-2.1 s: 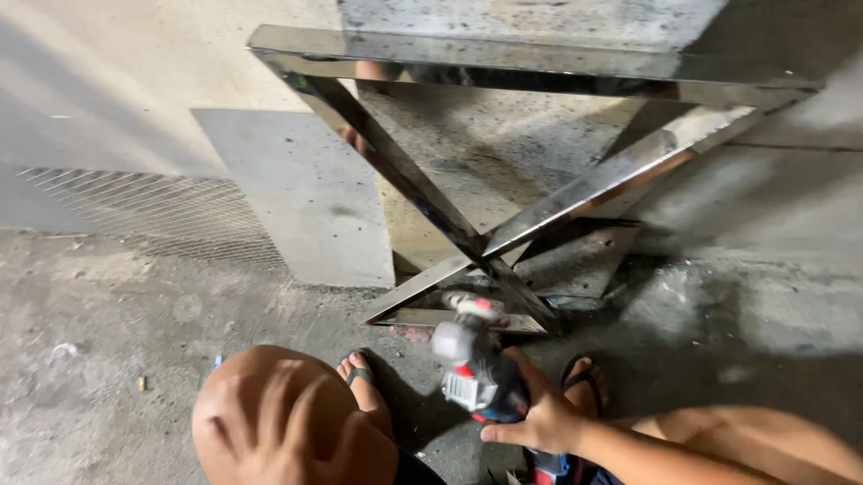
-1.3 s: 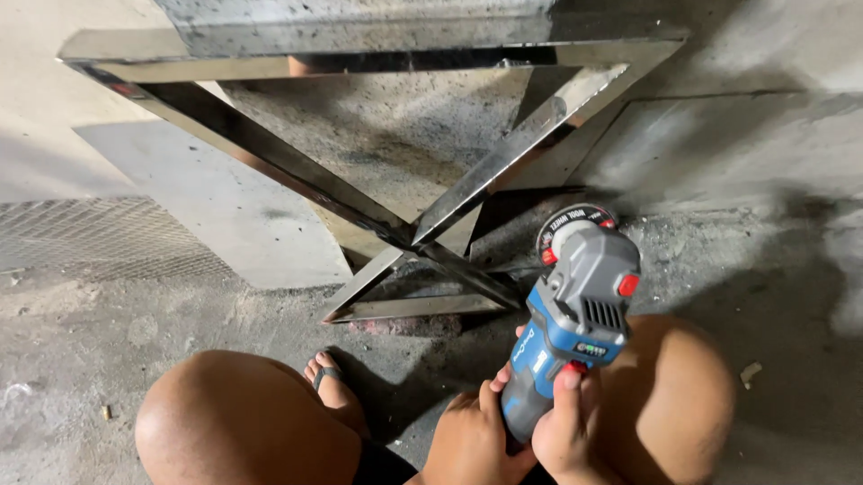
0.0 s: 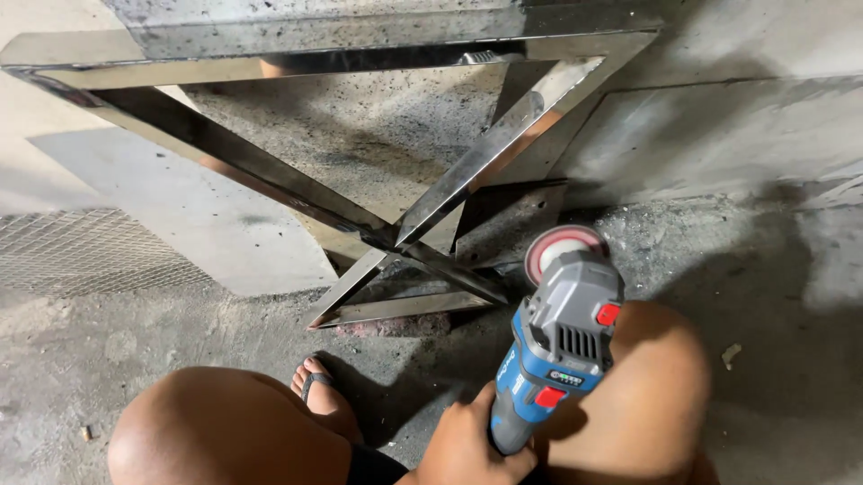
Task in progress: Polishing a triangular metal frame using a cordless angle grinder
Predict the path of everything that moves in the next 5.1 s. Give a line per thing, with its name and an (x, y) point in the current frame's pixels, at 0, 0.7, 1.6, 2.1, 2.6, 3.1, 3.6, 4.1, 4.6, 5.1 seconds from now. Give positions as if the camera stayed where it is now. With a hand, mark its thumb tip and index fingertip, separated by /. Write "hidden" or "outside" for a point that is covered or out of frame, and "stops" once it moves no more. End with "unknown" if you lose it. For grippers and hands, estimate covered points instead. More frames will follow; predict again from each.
blue and gray cordless angle grinder: (539, 377) (549, 387) (545, 387) (590, 335) (719, 289) (692, 285) (713, 270) (687, 284) (679, 293) (718, 284)
left hand: (524, 454)/(516, 402) (530, 458)/(523, 406) (529, 459)/(522, 403) (571, 430)/(543, 375) (707, 441)/(624, 296) (709, 429)/(654, 314) (717, 404)/(665, 311) (712, 411)/(668, 329) (702, 417)/(655, 319) (720, 414)/(670, 326)
right hand: (782, 346)/(784, 347) (750, 362)/(748, 367) (755, 381)/(746, 389) (768, 357)/(753, 291) outside (798, 202)/outside (852, 176)/outside (798, 202)/(846, 41) (782, 221)/(853, 55) (861, 204)/outside

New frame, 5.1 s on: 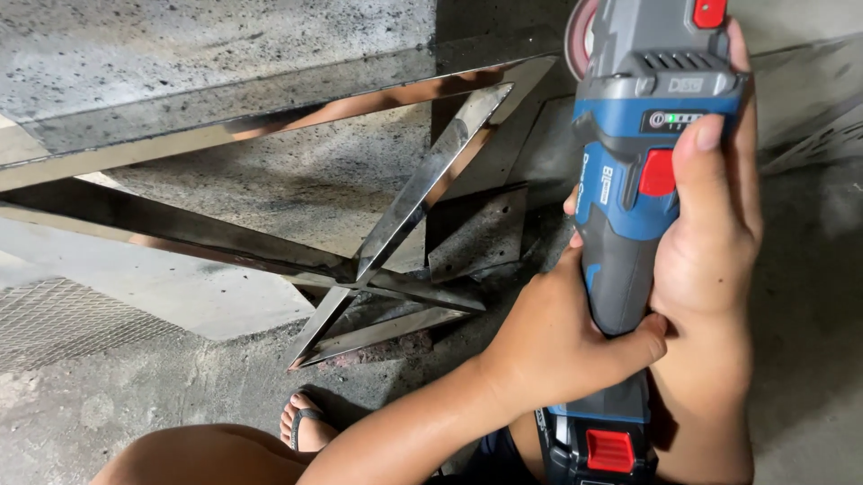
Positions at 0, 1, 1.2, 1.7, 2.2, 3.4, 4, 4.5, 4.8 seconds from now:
blue and gray cordless angle grinder: (631, 222) (601, 228) (558, 240) (557, 239) (536, 257) (487, 280) (503, 282) (524, 277) (485, 290)
left hand: (655, 333)/(612, 275) (637, 336)/(603, 271) (611, 347)/(590, 291) (635, 393)/(621, 351) (620, 397)/(614, 331) (588, 412)/(585, 364) (585, 397)/(574, 309) (600, 411)/(585, 335) (577, 404)/(558, 340)
right hand: (698, 127)/(722, 26) (644, 129)/(691, 22) (587, 139)/(611, 16) (584, 115)/outside (537, 137)/(536, 5) (455, 154)/(434, 17) (489, 170)/(479, 42) (528, 188)/(530, 61) (471, 193)/(461, 70)

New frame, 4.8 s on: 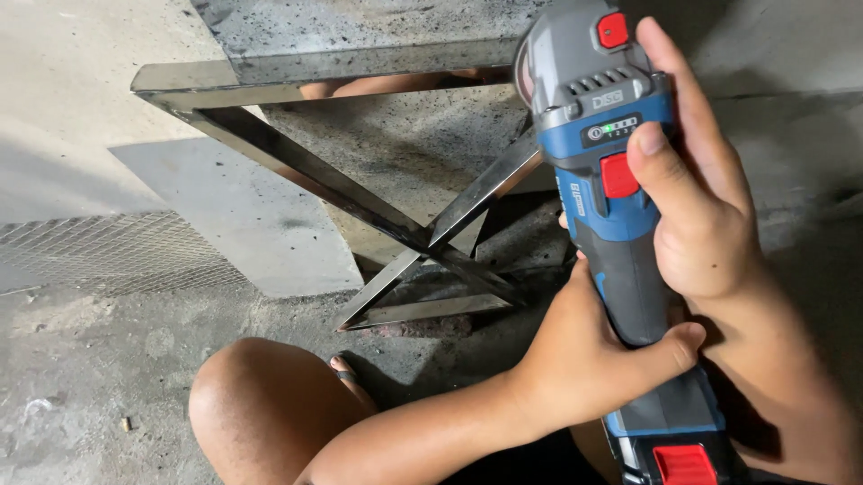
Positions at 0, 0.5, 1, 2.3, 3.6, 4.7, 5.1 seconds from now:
blue and gray cordless angle grinder: (619, 232) (648, 231) (712, 248) (811, 189) (731, 183) (690, 186) (618, 195)
left hand: (690, 339)/(669, 290) (714, 345)/(683, 276) (770, 373)/(714, 295) outside/(854, 314) outside (834, 302)/(822, 277) (749, 295)/(731, 223)
right hand: (639, 139)/(640, 41) (684, 138)/(689, 29) (776, 160)/(792, 51) outside (727, 13)/(660, 26) (667, 15)/(609, 54) (570, 25)/(518, 49)

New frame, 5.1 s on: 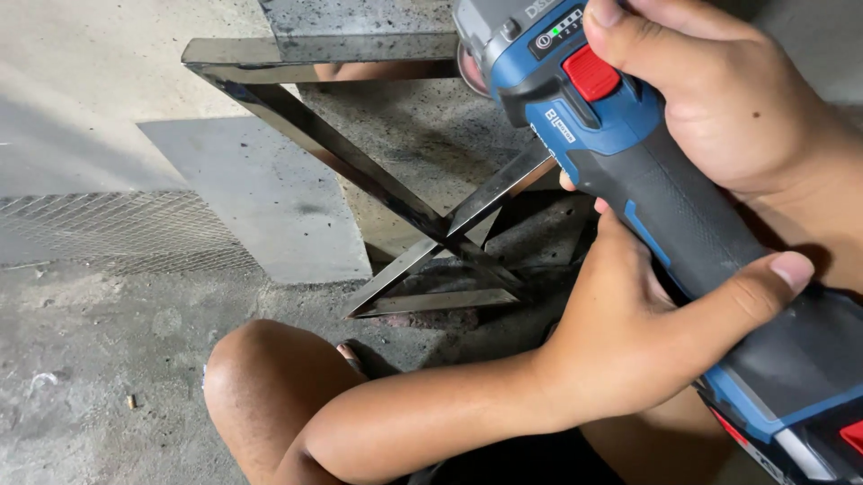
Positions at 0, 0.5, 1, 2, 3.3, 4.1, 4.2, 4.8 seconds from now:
blue and gray cordless angle grinder: (647, 182) (681, 208) (571, 233) (556, 242) (606, 218) (574, 210) (583, 213) (573, 212)
left hand: (781, 277)/(760, 211) (765, 341)/(766, 309) (648, 329)/(620, 245) (611, 326)/(572, 263) (644, 335)/(626, 281) (646, 319)/(616, 247) (646, 329)/(619, 262) (640, 314)/(610, 235)
right hand: (606, 15)/(549, 41) (707, 74)/outside (575, 138)/(561, 37) (571, 173)/(575, 69) (641, 131)/(674, 21) (588, 103)/(583, 1) (606, 110)/(611, 4) (595, 109)/(598, 5)

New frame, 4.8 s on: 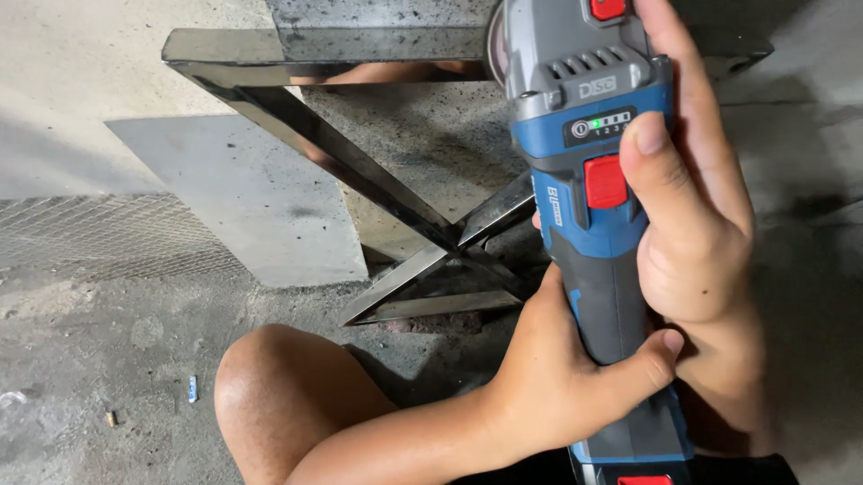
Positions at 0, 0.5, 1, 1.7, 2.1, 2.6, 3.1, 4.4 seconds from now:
blue and gray cordless angle grinder: (597, 236) (722, 251) (688, 255) (823, 248) (781, 238) (596, 248) (465, 251) (545, 237)
left hand: (667, 348)/(630, 256) (747, 374)/(695, 304) (739, 361)/(702, 273) (840, 362)/(774, 293) (799, 353)/(738, 287) (646, 358)/(612, 278) (551, 334)/(517, 260) (599, 348)/(568, 270)
right hand: (637, 127)/(637, 2) (824, 158)/(856, 48) (759, 163)/(761, 33) outside outside (640, 168)/(672, 33) (439, 165)/(435, 29) (568, 150)/(581, 20)

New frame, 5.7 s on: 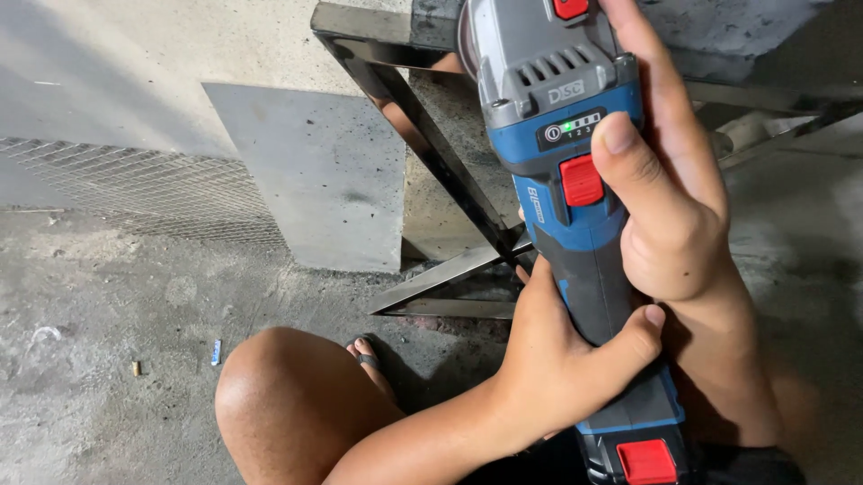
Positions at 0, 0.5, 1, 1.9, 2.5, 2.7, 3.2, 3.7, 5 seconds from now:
blue and gray cordless angle grinder: (581, 236) (605, 239) (560, 229) (533, 215) (473, 204) (462, 197) (483, 197) (499, 204) (551, 221)
left hand: (648, 320)/(614, 237) (669, 337)/(637, 244) (642, 300)/(605, 238) (608, 294)/(578, 238) (566, 271)/(531, 216) (557, 264)/(520, 208) (571, 264)/(535, 208) (578, 275)/(544, 215) (622, 299)/(587, 226)
right hand: (605, 130)/(598, 3) (634, 145)/(645, 13) (558, 126)/(541, 3) (525, 109)/outside (440, 85)/outside (418, 73)/outside (454, 74)/outside (485, 92)/outside (557, 115)/outside

